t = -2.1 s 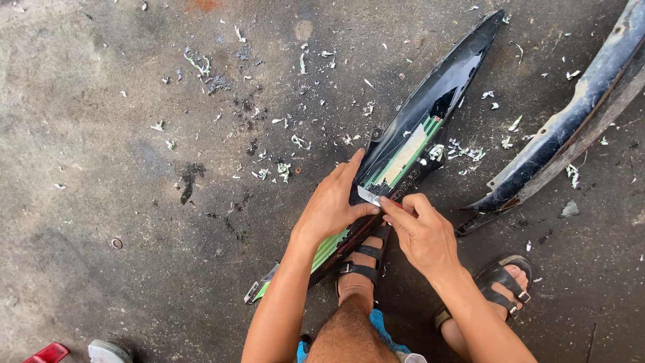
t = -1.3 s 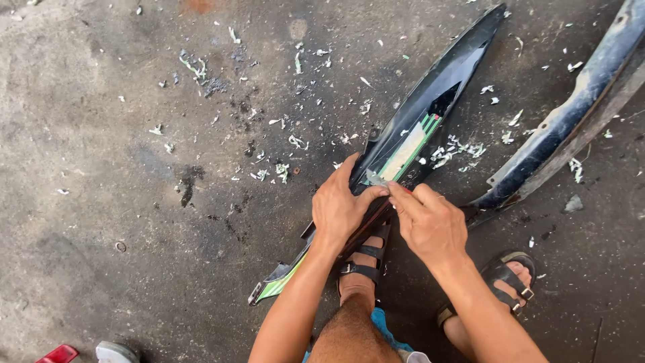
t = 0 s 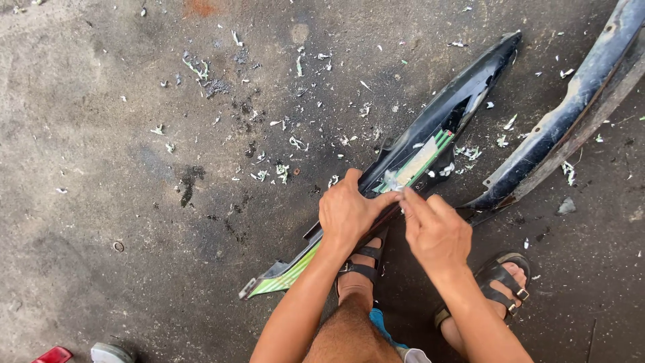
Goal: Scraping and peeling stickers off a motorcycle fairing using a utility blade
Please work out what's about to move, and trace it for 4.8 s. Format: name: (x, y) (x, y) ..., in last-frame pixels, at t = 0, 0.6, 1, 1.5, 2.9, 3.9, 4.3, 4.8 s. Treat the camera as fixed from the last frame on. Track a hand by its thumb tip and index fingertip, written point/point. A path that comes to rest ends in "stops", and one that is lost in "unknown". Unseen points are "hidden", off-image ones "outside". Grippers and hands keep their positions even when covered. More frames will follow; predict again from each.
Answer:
red-handled utility knife: (406, 194) (397, 210) (403, 204) (403, 206) (410, 201) (403, 207) (410, 200) (419, 192)
left hand: (399, 199)/(361, 181) (390, 214)/(369, 171) (394, 211)/(369, 175) (400, 212)/(365, 174) (404, 206)/(376, 163) (398, 218)/(384, 150) (404, 207)/(372, 149) (413, 196)/(370, 155)
right hand: (407, 200)/(406, 190) (398, 218)/(394, 209) (401, 213)/(399, 204) (403, 216)/(399, 203) (411, 208)/(409, 205) (405, 215)/(403, 211) (409, 208)/(407, 203) (418, 199)/(416, 191)

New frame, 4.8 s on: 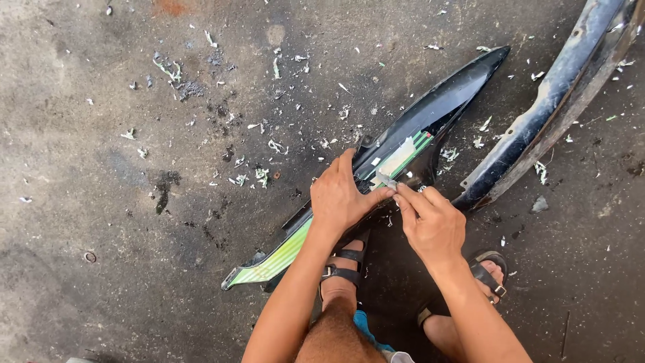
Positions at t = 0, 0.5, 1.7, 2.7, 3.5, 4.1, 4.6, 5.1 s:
red-handled utility knife: (399, 189) (390, 202) (402, 195) (387, 202) (395, 198) (387, 204) (383, 209) (382, 209)
left hand: (394, 193)/(351, 153) (383, 207)/(353, 148) (397, 198)/(353, 161) (383, 209)/(347, 155) (391, 202)/(344, 160) (383, 212)/(345, 157) (379, 218)/(341, 155) (376, 218)/(338, 155)
right hand: (399, 195)/(397, 188) (392, 211)/(390, 206) (398, 201)/(400, 197) (387, 211)/(385, 205) (394, 205)/(393, 199) (387, 213)/(387, 207) (383, 219)/(384, 214) (381, 217)/(381, 213)

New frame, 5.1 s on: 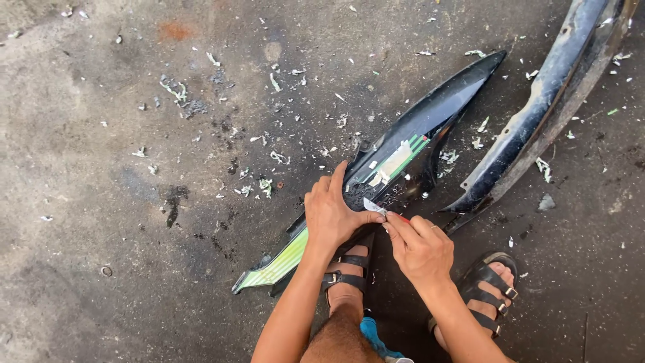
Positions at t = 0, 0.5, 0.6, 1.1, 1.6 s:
red-handled utility knife: (389, 214) (395, 208) (401, 202) (410, 186) (428, 183)
left hand: (384, 224)/(343, 163) (386, 219)/(345, 161) (385, 220)/(345, 160) (380, 215)/(343, 154) (380, 201)/(347, 158)
right hand: (389, 223)/(388, 218) (400, 216)/(398, 211) (401, 212)/(401, 206) (410, 194)/(411, 188) (427, 193)/(435, 179)

